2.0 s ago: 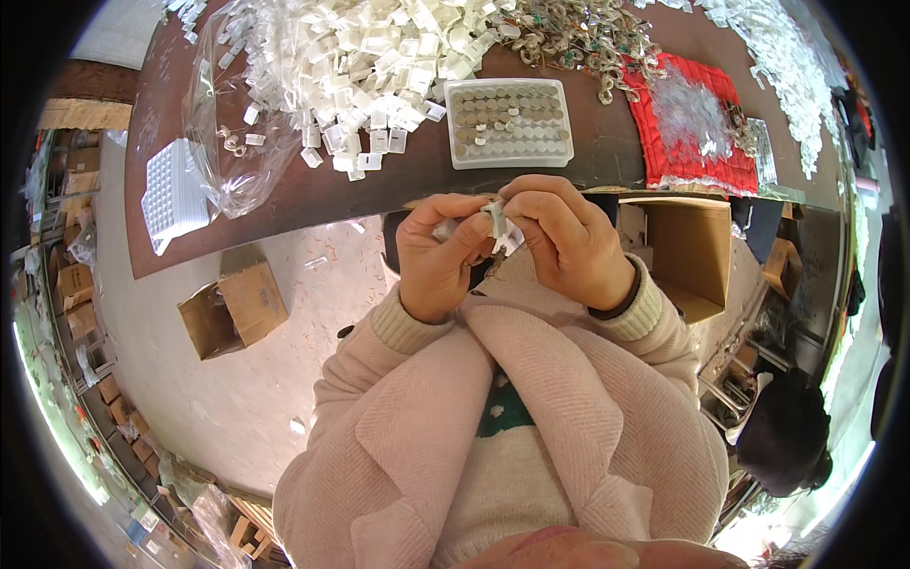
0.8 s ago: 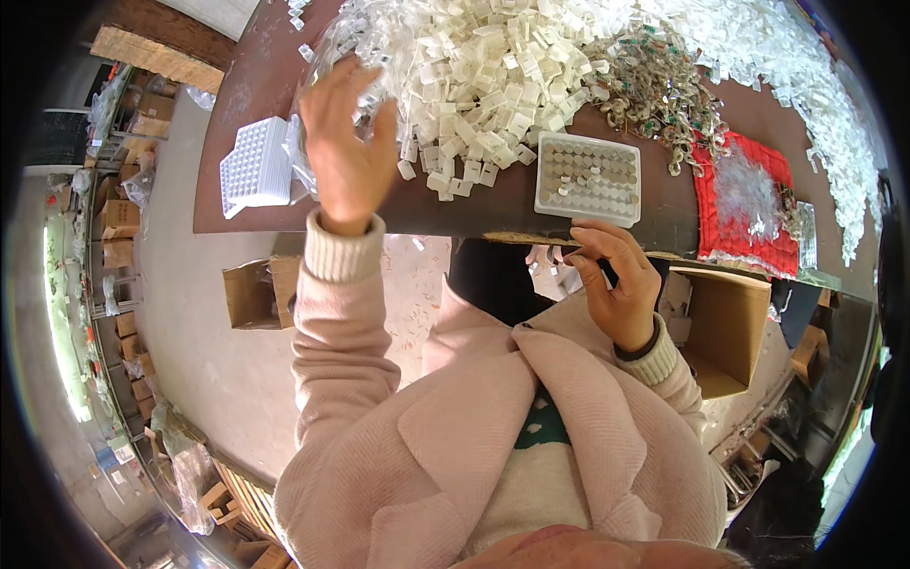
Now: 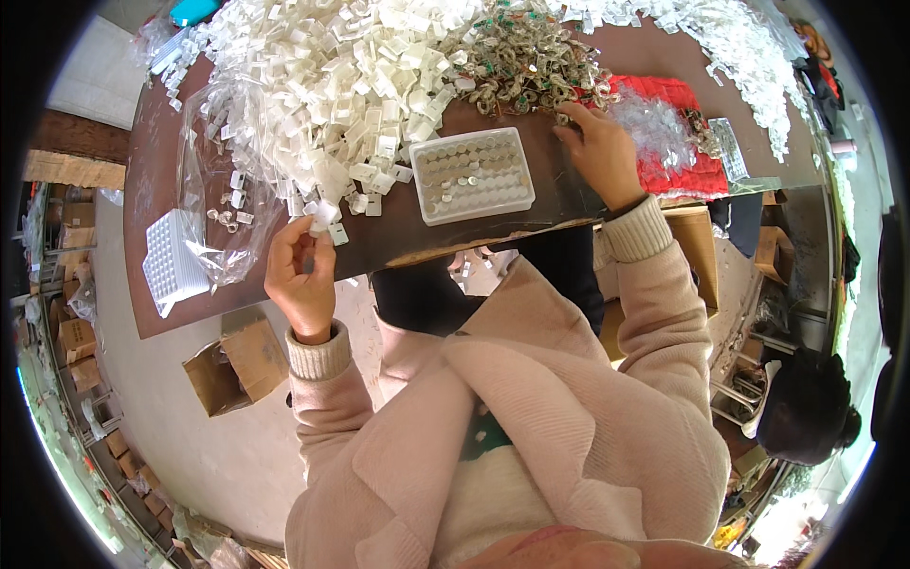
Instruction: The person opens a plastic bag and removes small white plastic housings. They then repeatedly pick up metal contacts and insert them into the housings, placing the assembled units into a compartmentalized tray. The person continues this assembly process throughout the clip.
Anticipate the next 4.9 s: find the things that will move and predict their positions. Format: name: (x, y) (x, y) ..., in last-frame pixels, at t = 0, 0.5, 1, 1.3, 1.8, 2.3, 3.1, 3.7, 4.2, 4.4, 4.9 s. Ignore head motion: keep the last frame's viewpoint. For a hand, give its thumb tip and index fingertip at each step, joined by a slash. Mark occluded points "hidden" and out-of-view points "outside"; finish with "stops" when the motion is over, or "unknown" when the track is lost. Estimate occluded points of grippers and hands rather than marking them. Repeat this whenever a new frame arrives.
white hinged plastic housing: (328, 225) (346, 230) (415, 228) (468, 229) (451, 247) (433, 247) (421, 242) (410, 241) (412, 244) (407, 243) (427, 233)
coiled LED wire with green circuit board: (563, 118) (565, 158) (568, 157) (504, 248) (489, 258) (484, 246) (467, 254) (462, 262) (460, 262) (459, 271) (455, 276)
left hand: (319, 236)/(308, 220) (343, 238)/(332, 222) (418, 247)/(408, 227) (466, 248)/(453, 230) (460, 263)/(442, 245) (440, 257)/(420, 245) (425, 266)/(411, 245) (427, 270)/(399, 258) (422, 267)/(393, 258) (413, 267)/(390, 256) (422, 255)/(412, 239)
right hand: (565, 129)/(566, 113) (577, 157)/(575, 138) (569, 162)/(566, 151) (517, 250)/(513, 233) (492, 263)/(490, 255) (486, 247)/(480, 220) (463, 256)/(458, 243) (448, 271)/(439, 253) (447, 265)/(449, 244) (440, 265)/(444, 240) (474, 251)/(463, 231)

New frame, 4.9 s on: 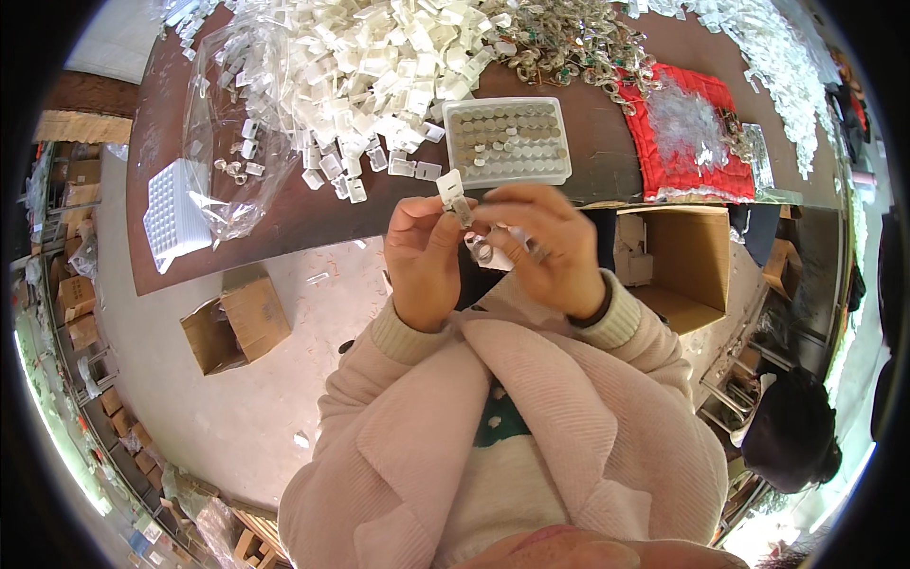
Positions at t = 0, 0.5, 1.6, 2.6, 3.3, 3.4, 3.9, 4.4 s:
white hinged plastic housing: (455, 198) (452, 194) (459, 185) (451, 184) (453, 188) (455, 188) (464, 215) (453, 215)
coiled LED wire with green circuit board: (481, 246) (472, 248) (473, 250) (468, 242) (464, 256) (464, 255) (460, 267) (459, 261)
left hand: (447, 220)/(438, 202) (435, 212)/(437, 201) (446, 212)/(446, 199) (435, 202)/(436, 190) (431, 207)/(439, 200) (432, 207)/(439, 198) (440, 215)/(455, 207) (428, 210)/(456, 190)
right hand: (504, 222)/(496, 199) (567, 149)/(567, 137) (490, 226)/(471, 202) (491, 174)/(485, 161) (470, 228)/(462, 207) (470, 229)/(460, 204) (472, 201)/(470, 185) (465, 228)/(455, 216)

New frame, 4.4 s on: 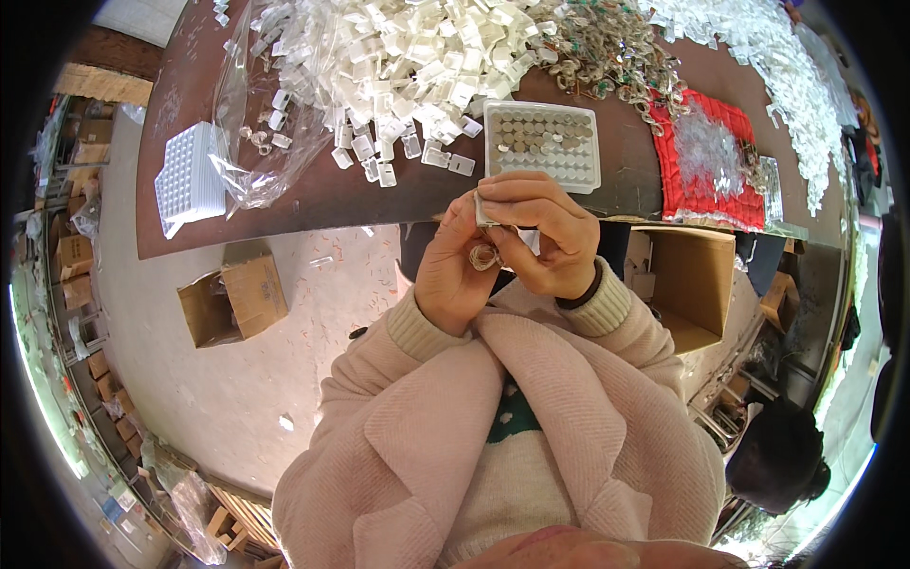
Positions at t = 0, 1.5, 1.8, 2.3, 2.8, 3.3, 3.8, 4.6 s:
white hinged plastic housing: (485, 211) (515, 222) (523, 225) (508, 224) (496, 231) (481, 233) (465, 234) (460, 224)
coiled LED wire with green circuit board: (483, 257) (514, 266) (523, 269) (515, 266) (496, 270) hidden hidden hidden
white hinged plastic housing: (448, 161) (448, 161) (448, 161) (448, 161) (448, 161) (450, 163) (509, 229) (495, 208)
left hand: (459, 202)/(488, 187) (493, 206)/(510, 216) (501, 219)/(516, 207) (486, 226)/(491, 207) (479, 227)/(477, 210) (429, 167)/(433, 156) (500, 233)/(499, 205) (479, 219)/(484, 207)
right hand: (496, 225)/(492, 212) (684, 190)/(687, 184) (609, 199)/(610, 180) (522, 224)/(524, 208) (512, 224)/(506, 209) (505, 226)/(503, 197) (536, 219)/(534, 207) (575, 85)/(568, 78)

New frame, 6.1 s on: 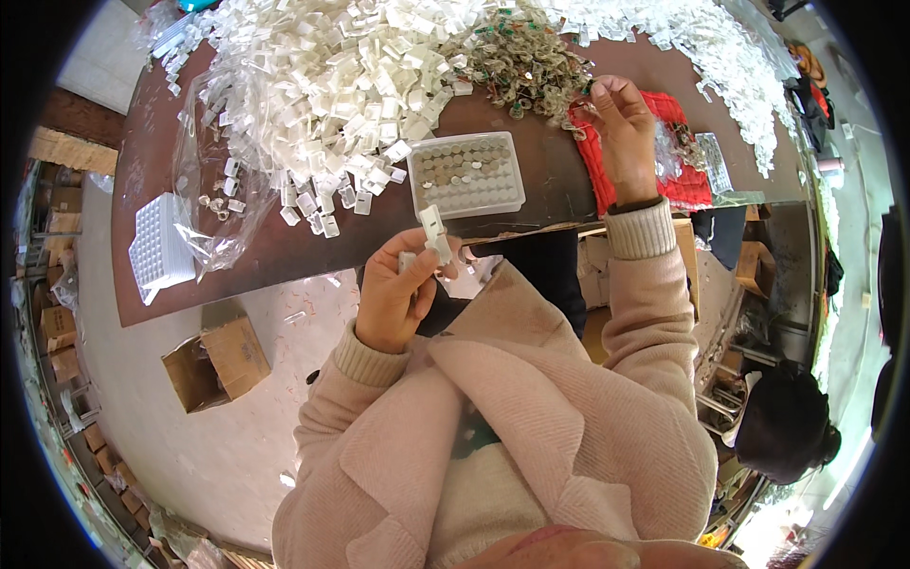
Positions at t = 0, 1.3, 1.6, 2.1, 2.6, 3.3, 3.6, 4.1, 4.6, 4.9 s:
white hinged plastic housing: (407, 263) (355, 260) (321, 235) (357, 265) (360, 272) (360, 278) (355, 276) (362, 267) (379, 261) (374, 258)
white hinged plastic housing: (435, 235) (376, 238) (348, 193) (397, 237) (400, 244) (387, 245) (376, 232) (378, 230) (393, 225) (390, 223)
coiled LED wire with green circuit board: (577, 119) (493, 99) (467, 153) (419, 239) (423, 242) (411, 255) (423, 255) (430, 267) (418, 267) hidden
left hand: (428, 249)/(441, 234) (370, 259)/(388, 231) (350, 217)/(342, 201) (397, 263)/(391, 233) (392, 269)/(388, 239) (405, 263)/(385, 242) (396, 256)/(371, 244) (381, 255)/(367, 247) (388, 244)/(387, 238) (384, 241)/(385, 235)
right hand: (595, 86)/(593, 82) (513, 89)/(503, 81) (476, 149)/(466, 136) (433, 240)/(418, 228) (433, 245)/(427, 224) (424, 261)/(413, 243) (415, 262)/(402, 243) (410, 254)/(411, 233) (460, 208)/(451, 192) (464, 187)/(459, 173)

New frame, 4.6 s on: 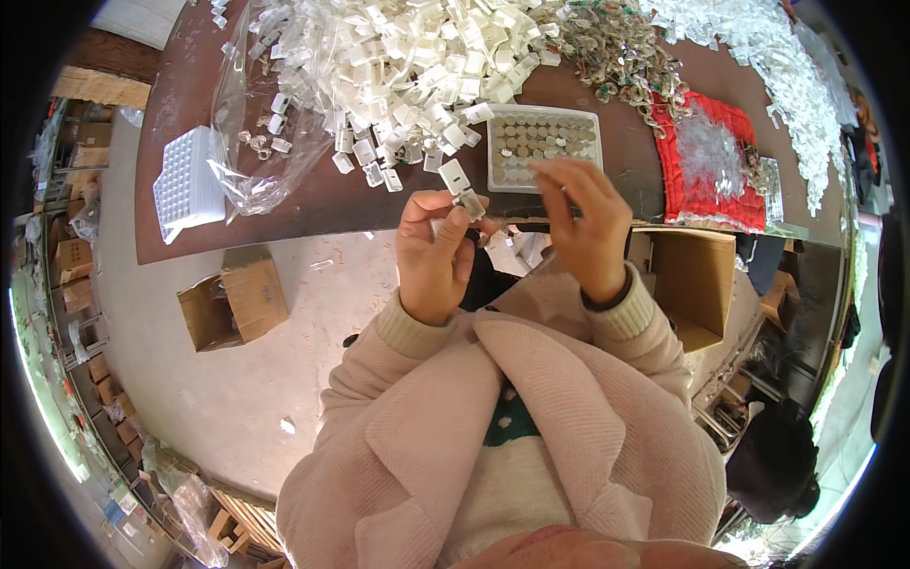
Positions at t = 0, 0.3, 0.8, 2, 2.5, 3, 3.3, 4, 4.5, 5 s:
white hinged plastic housing: (462, 189) (459, 186) (467, 179) (469, 187) (474, 197) (479, 204) (484, 218) (465, 220) (509, 231) (513, 230)
coiled LED wire with green circuit board: (482, 239) hidden hidden (474, 237) (491, 244) (489, 264) (490, 263) (474, 275) (512, 274) (517, 274)
left hand: (453, 209)/(452, 202) (449, 206)/(450, 198) (455, 201)/(452, 188) (455, 202)/(457, 192) (456, 211)/(462, 203) (461, 222)/(464, 210) (461, 215)/(473, 210) (444, 223)/(469, 209) (494, 220)/(503, 218) (495, 218)/(505, 214)
right hand: (538, 184)/(534, 165) (540, 161)/(538, 146) (529, 164)/(521, 149) (518, 183)/(504, 165) (496, 222)/(488, 207) (505, 207)/(499, 182) (498, 213)/(498, 193) (489, 239)/(481, 222) (691, 198)/(697, 192) (696, 195)/(700, 189)

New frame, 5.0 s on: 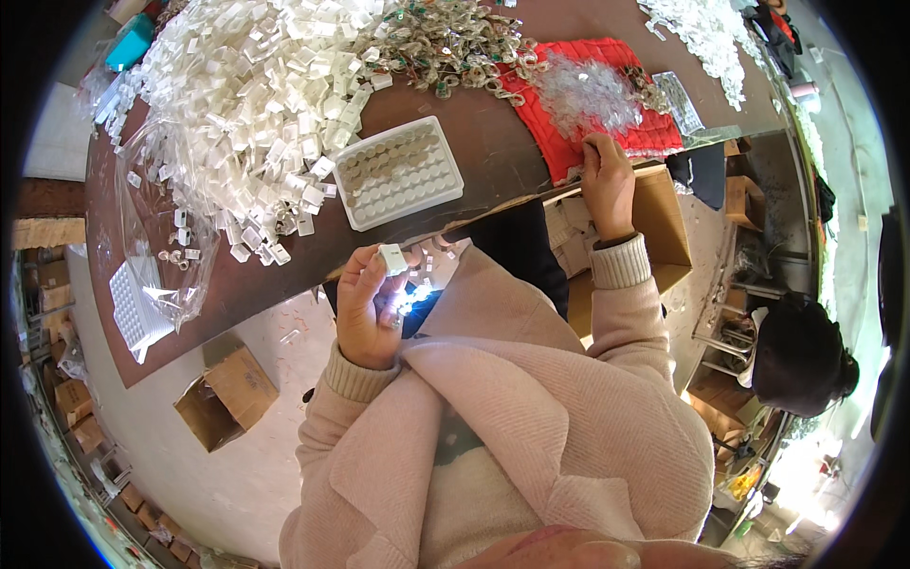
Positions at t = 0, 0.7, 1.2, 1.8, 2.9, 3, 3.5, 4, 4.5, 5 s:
white hinged plastic housing: hidden hidden (359, 279) (354, 289) (217, 291) hidden hidden hidden hidden hidden
white hinged plastic housing: (392, 259) (400, 258) (388, 259) (391, 269) (226, 266) hidden hidden hidden hidden hidden
coiled LED wire with green circuit board: (286, 224) (286, 224) (286, 224) (286, 224) (284, 228) (281, 224) (314, 276) (345, 286) (344, 279) (349, 264)
white hinged plastic housing: hidden hidden hidden hidden hidden (275, 240) (275, 240) (275, 240) (279, 242) (310, 283)
left hand: (371, 255)/(381, 246) (378, 261)/(385, 244) (372, 266)/(379, 246) (381, 273)/(374, 258) (230, 282)/(230, 264) (187, 226)/(174, 209) (311, 270)/(307, 247) (348, 296)/(338, 262) (300, 248)/(290, 260) (312, 289)/(295, 284)
right hand: (587, 144)/(589, 136) (539, 164)/(539, 143) (409, 250)/(390, 233) (408, 254)/(399, 250) (300, 229)/(289, 225) (299, 233)/(289, 230) (327, 265)/(313, 262) (362, 284)/(344, 274) (363, 275)/(351, 264) (344, 270)/(331, 260)

